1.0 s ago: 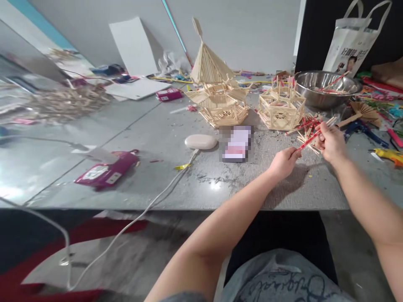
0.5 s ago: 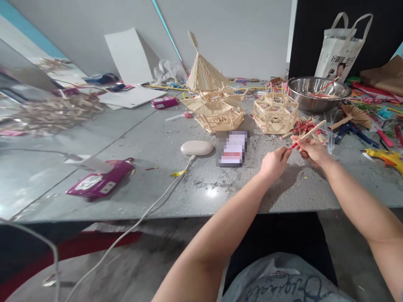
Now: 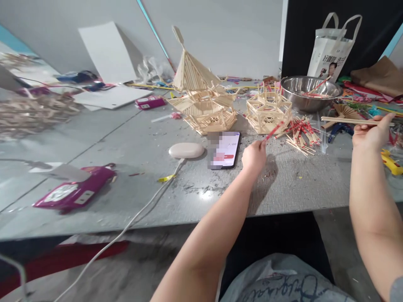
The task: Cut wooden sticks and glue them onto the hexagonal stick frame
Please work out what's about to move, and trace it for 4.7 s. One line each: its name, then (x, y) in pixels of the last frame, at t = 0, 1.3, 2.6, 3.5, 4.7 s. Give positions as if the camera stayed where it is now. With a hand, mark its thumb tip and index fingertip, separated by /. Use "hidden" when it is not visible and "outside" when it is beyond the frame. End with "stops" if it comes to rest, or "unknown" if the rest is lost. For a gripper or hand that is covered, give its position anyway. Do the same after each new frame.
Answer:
blue pipe cutter: (340, 130) hidden (309, 126) (331, 123) (333, 123)
long wooden stick: (353, 120) (282, 121) (280, 121) (304, 137) (306, 138)
long wooden stick: (353, 123) (287, 126) (283, 123) (305, 139) (307, 138)
left hand: (263, 143)/(265, 147) (273, 147)/(272, 151) (280, 144)/(279, 155) (290, 155)/(290, 159) (294, 156)/(295, 161)

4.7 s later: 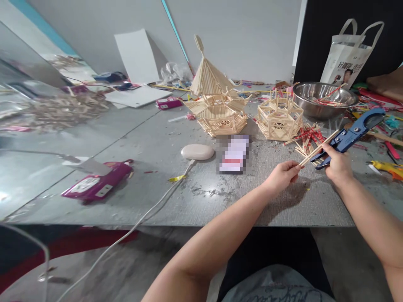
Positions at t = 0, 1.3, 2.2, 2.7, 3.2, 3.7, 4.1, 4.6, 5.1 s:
blue pipe cutter: (350, 137) (358, 130) (328, 134) (340, 134) (360, 137) (366, 131) (352, 126) (346, 100) (345, 100)
long wooden stick: (318, 148) (308, 144) (299, 128) (312, 127) (315, 140) (312, 143) (307, 133) (298, 113) (294, 112)
long wooden stick: (319, 150) hidden (307, 151) stops
left hand: (304, 166)/(305, 172) (295, 156)/(295, 161) (284, 127)/(280, 129) (288, 135)/(285, 140) (293, 154)/(295, 157) (288, 149)/(291, 152) (283, 136)/(283, 137) (273, 109)/(274, 113) (258, 110)/(262, 108)
right hand: (322, 144)/(327, 146) (333, 140)/(338, 138) (316, 147)/(318, 148) (321, 143)/(323, 143) (333, 140)/(338, 139) (340, 137)/(345, 133) (329, 138)/(335, 133) (323, 114)/(328, 110) (324, 115)/(330, 112)

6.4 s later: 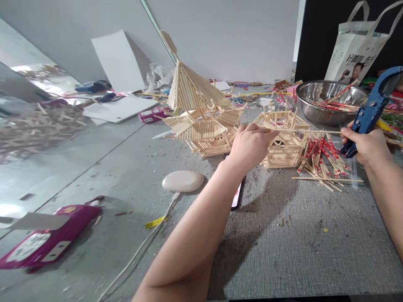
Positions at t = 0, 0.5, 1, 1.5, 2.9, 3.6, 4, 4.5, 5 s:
blue pipe cutter: (370, 111) (370, 113) (368, 115) (363, 118) (370, 117) (351, 148) (342, 163) (320, 180) (316, 184)
long wooden stick: (305, 131) (308, 131) (308, 132) (311, 133) (315, 129) (321, 137) (314, 154) (333, 152) (347, 166)
left hand: (268, 139)/(279, 134) (273, 143)/(280, 131) (283, 144)/(279, 130) (284, 131)/(284, 138) (291, 126)/(287, 129) (292, 171)/(284, 177) (299, 188)/(287, 189) (310, 198)/(296, 197) (321, 207)/(305, 201)

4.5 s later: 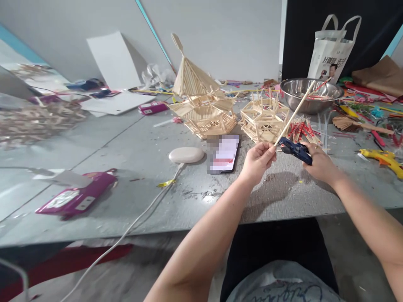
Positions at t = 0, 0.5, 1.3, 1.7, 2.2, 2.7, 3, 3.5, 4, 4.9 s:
blue pipe cutter: (296, 151) (293, 154) (293, 155) (293, 155) (318, 154) (317, 161) (323, 158) (310, 125) (310, 144) (300, 137)
long wooden stick: (293, 116) (303, 124) (307, 125) (304, 123) hidden hidden hidden hidden hidden hidden
short wooden stick piece: hidden hidden hidden hidden (292, 141) (289, 146) (289, 145) (275, 132) (268, 114) (267, 112)
left hand: (279, 147)/(273, 154) (286, 152)/(280, 156) (285, 152)/(280, 160) (284, 151)/(279, 162) (296, 143)/(296, 150) (298, 151)/(295, 155) (293, 149)/(292, 152) (274, 137)/(276, 134) (263, 116)/(264, 117) (257, 115)/(260, 111)
right hand: (305, 162)/(300, 144) (302, 166)/(296, 147) (302, 166)/(298, 154) (302, 165)/(301, 160) (306, 155)/(316, 165) (304, 161)/(319, 171) (316, 159)/(318, 166) (306, 136)/(315, 127) (304, 138)/(313, 131) (270, 113)/(274, 114)

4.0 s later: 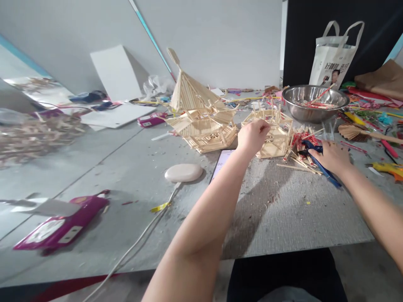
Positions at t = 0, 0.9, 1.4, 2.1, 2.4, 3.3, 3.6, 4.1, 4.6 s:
blue pipe cutter: (318, 158) (308, 153) stops
left hand: (266, 129)/(268, 129) (260, 127)/(263, 123) (261, 127)/(263, 123) (263, 126)/(262, 119) (263, 123)/(262, 119) (261, 127)/(262, 125) stops
right hand: (310, 149)/(320, 142) (274, 125)/(278, 126) (273, 125)/(278, 126) (271, 125)/(279, 123) (271, 126)/(279, 124) (268, 128)/(275, 117) (269, 129)/(275, 118) (273, 128)/(276, 122) (272, 126)/(276, 123)

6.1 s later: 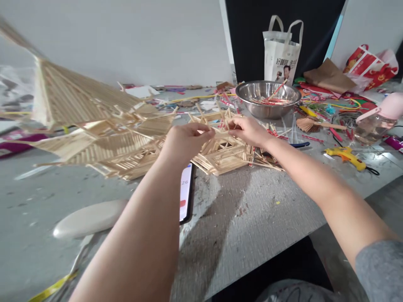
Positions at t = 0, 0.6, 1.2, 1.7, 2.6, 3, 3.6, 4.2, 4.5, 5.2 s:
hexagonal stick frame: (220, 147) (220, 147) (228, 153) (230, 160) (229, 159) (229, 159) (229, 159) (229, 159) (230, 156) (230, 152)
short wooden stick piece: (221, 132) (218, 133) (233, 137) (237, 144) hidden hidden (214, 194) hidden hidden (204, 200)
medium wooden stick: hidden hidden hidden hidden hidden hidden (261, 184) (257, 168) (254, 148) (233, 138)
left hand: (213, 133)/(211, 135) (209, 134)/(204, 131) (226, 142)/(228, 139) (233, 149)/(232, 149) (229, 190)/(229, 194) (208, 207)/(216, 208) (204, 203)/(209, 203) (245, 172)/(240, 164) (227, 162)/(227, 168) (209, 150)/(209, 157)
right hand: (227, 133)/(226, 133) (227, 134)/(226, 135) (231, 140)/(235, 136) (238, 150)/(238, 143) (280, 149)/(280, 148) (278, 168)/(280, 169) (271, 180)/(270, 182) (273, 172)/(264, 169) (278, 149)/(271, 146) (252, 132)/(250, 132)

